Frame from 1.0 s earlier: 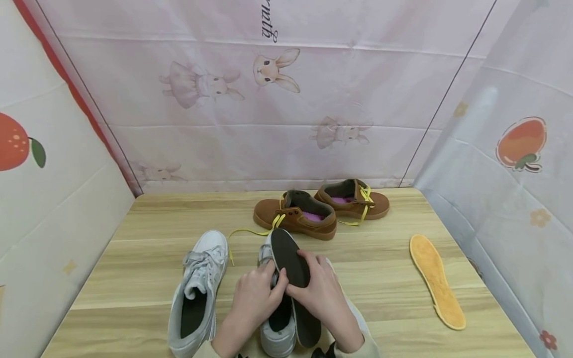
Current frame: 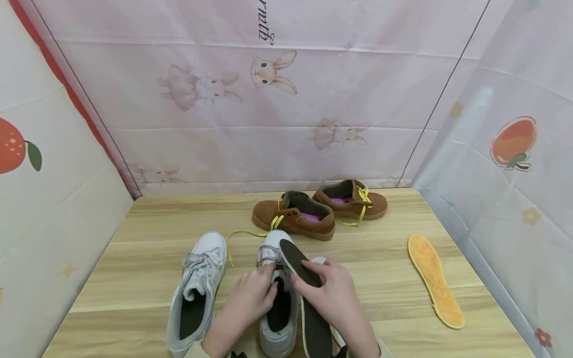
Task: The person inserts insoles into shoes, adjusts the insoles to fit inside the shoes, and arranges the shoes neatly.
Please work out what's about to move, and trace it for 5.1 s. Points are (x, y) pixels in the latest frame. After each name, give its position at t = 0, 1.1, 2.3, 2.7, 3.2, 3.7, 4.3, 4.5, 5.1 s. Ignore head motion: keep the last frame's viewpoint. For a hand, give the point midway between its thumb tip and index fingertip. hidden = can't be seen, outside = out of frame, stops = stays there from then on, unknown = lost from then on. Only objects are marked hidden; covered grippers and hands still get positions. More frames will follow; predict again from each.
black insole: (309, 295) (313, 305) (311, 308) (309, 313) (303, 314) (296, 314) (290, 313) (289, 314) (283, 312)
right hand: (292, 269) (300, 304) (296, 306) (296, 311) (289, 310) (285, 310) (283, 313) (281, 316) (277, 324)

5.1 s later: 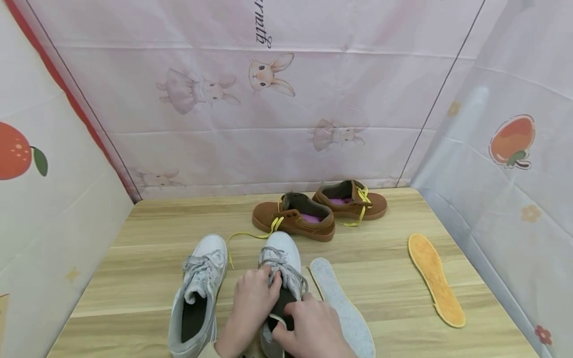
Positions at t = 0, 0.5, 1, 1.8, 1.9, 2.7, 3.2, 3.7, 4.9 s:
right hand: (278, 325) (282, 321) (285, 320) (282, 318) (281, 318) (277, 318) (284, 318) (281, 306) (279, 333)

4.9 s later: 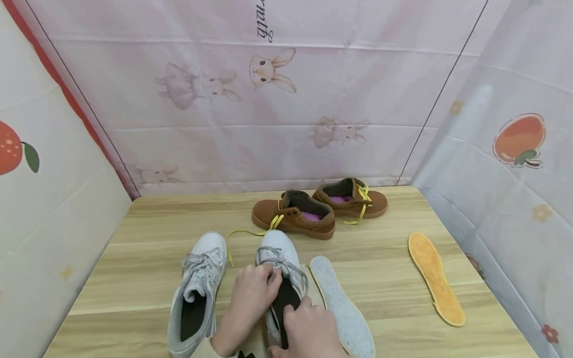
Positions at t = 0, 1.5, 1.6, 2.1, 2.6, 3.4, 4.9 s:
black insole: (284, 303) (285, 291) (286, 291) (278, 306) (277, 306) (285, 302) (281, 299)
left hand: (271, 277) (275, 275) (276, 273) (274, 275) (274, 266) stops
right hand: (279, 333) (273, 328) (274, 327) (279, 318) (277, 317) (288, 314) (285, 306)

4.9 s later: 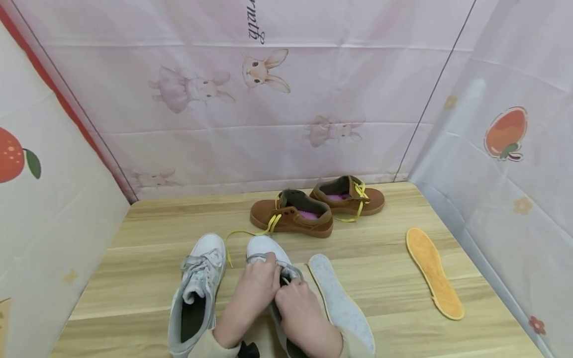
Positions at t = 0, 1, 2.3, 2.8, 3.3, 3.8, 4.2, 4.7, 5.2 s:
black insole: (279, 298) (279, 298) (277, 292) (284, 296) (284, 291) (284, 288) (280, 280) (279, 275) (281, 286)
right hand: (283, 305) (283, 305) (275, 300) (286, 310) (288, 312) (287, 306) (277, 290) (277, 295) (284, 307)

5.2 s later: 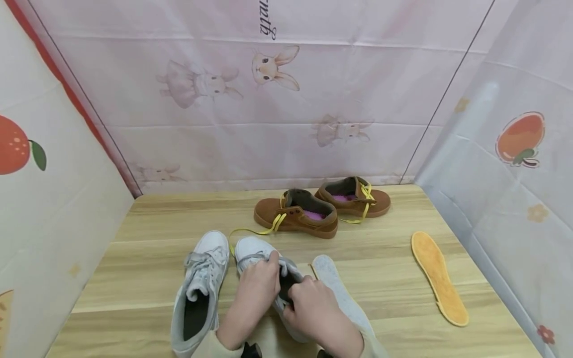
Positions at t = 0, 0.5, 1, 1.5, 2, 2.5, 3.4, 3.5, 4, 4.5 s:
black insole: (286, 287) (286, 286) (285, 289) (286, 288) (285, 289) (285, 287) (286, 293) stops
right hand: (289, 308) (286, 303) (291, 305) (291, 303) (290, 299) (290, 305) (292, 306) (289, 305) (287, 299) (284, 293)

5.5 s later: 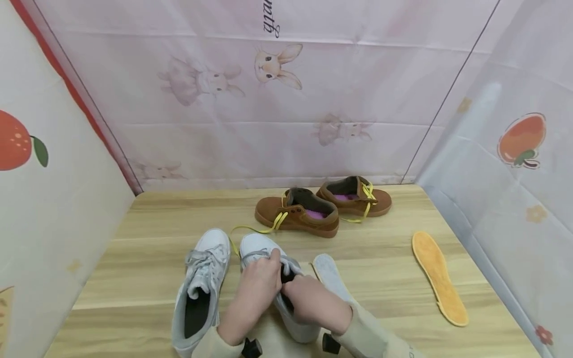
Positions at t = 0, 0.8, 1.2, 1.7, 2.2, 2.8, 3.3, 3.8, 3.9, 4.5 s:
black insole: (287, 299) (287, 281) (286, 280) (295, 312) (291, 282) hidden hidden (298, 317) (298, 317) (291, 284)
right hand: (291, 304) (289, 299) (290, 298) (287, 294) (292, 305) (272, 288) (271, 286) (271, 289) (272, 289) (289, 311)

